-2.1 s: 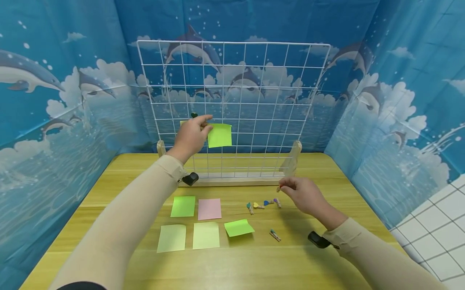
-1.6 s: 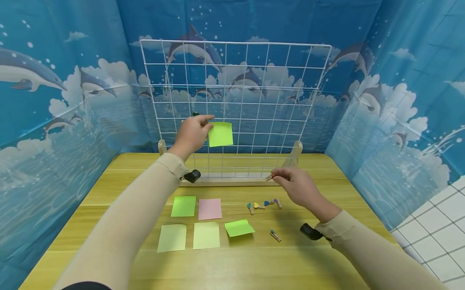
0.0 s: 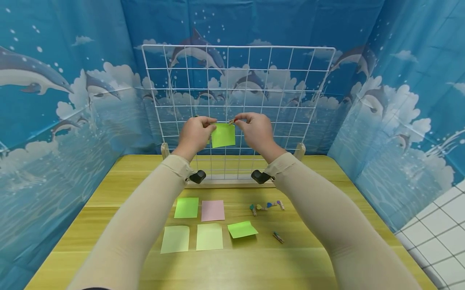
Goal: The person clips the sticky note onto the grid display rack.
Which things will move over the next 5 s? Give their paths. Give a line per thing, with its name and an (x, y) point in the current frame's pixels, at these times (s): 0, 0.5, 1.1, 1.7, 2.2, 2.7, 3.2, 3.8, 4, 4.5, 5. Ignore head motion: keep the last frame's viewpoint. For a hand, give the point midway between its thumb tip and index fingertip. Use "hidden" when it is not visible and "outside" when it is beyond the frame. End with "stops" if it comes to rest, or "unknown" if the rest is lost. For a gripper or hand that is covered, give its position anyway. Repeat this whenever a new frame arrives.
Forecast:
left hand: (224, 122) (224, 123) (224, 123) (224, 122) (224, 123) (224, 123) (224, 123) (224, 123) (224, 122) (222, 123) (217, 137)
right hand: (241, 120) (239, 118) (238, 117) (237, 118) (237, 117) (238, 118) (237, 119) (236, 118) (237, 118) (243, 123) (253, 138)

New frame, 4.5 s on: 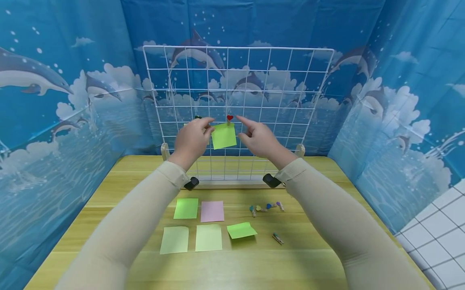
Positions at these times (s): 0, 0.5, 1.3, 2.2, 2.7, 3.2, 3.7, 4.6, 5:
left hand: (222, 124) (217, 138) (207, 158) (201, 171) (200, 180) (199, 188) (199, 195) (197, 199) (198, 202)
right hand: (243, 124) (253, 139) (264, 165) (271, 179) (275, 185) (278, 192) (282, 196) (285, 203) (286, 205)

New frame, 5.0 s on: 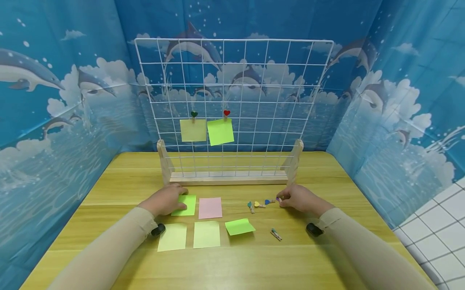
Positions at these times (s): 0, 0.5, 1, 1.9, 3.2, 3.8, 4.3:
bright green sticky note: (184, 205) (184, 205) (183, 206) (182, 203) (211, 180) (229, 160) (242, 142)
left hand: (195, 199) (195, 201) (191, 200) (188, 193) (213, 170) (230, 152) (241, 135)

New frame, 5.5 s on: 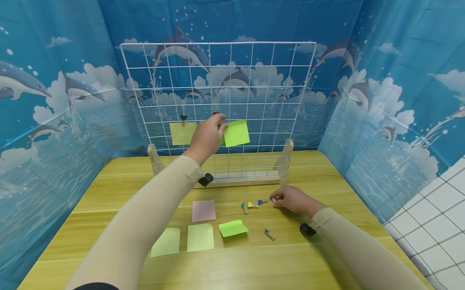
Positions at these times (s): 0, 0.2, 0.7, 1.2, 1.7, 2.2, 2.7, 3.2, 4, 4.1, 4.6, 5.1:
purple heart wooden clip: (273, 200) (273, 200) (273, 200) (273, 199) (273, 199) (274, 199) (274, 198) (276, 195) (276, 178) (276, 175) (272, 162) (267, 158)
right hand: (279, 202) (279, 202) (279, 202) (279, 202) (279, 202) (279, 202) (282, 201) (281, 198) (277, 183) (276, 180) (273, 166) (272, 157)

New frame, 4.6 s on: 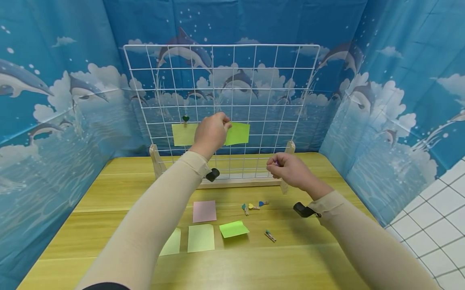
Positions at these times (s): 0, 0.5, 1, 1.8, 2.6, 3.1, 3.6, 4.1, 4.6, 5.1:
purple heart wooden clip: (274, 164) (269, 159) (262, 143) (247, 122) (244, 121) (242, 121) stops
right hand: (275, 167) (274, 158) (270, 142) (253, 121) (251, 119) (249, 119) (247, 119) stops

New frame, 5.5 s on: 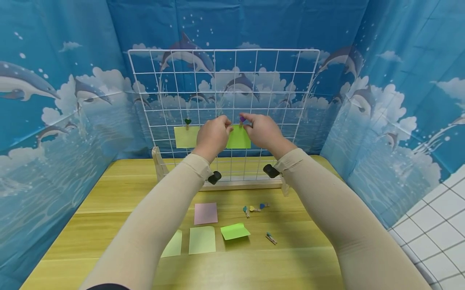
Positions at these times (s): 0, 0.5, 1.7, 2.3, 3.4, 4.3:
left hand: (239, 127) (240, 127) (238, 123) (229, 139) (222, 163) (218, 174)
right hand: (247, 119) (247, 119) (254, 123) (264, 138) (267, 156) (267, 167)

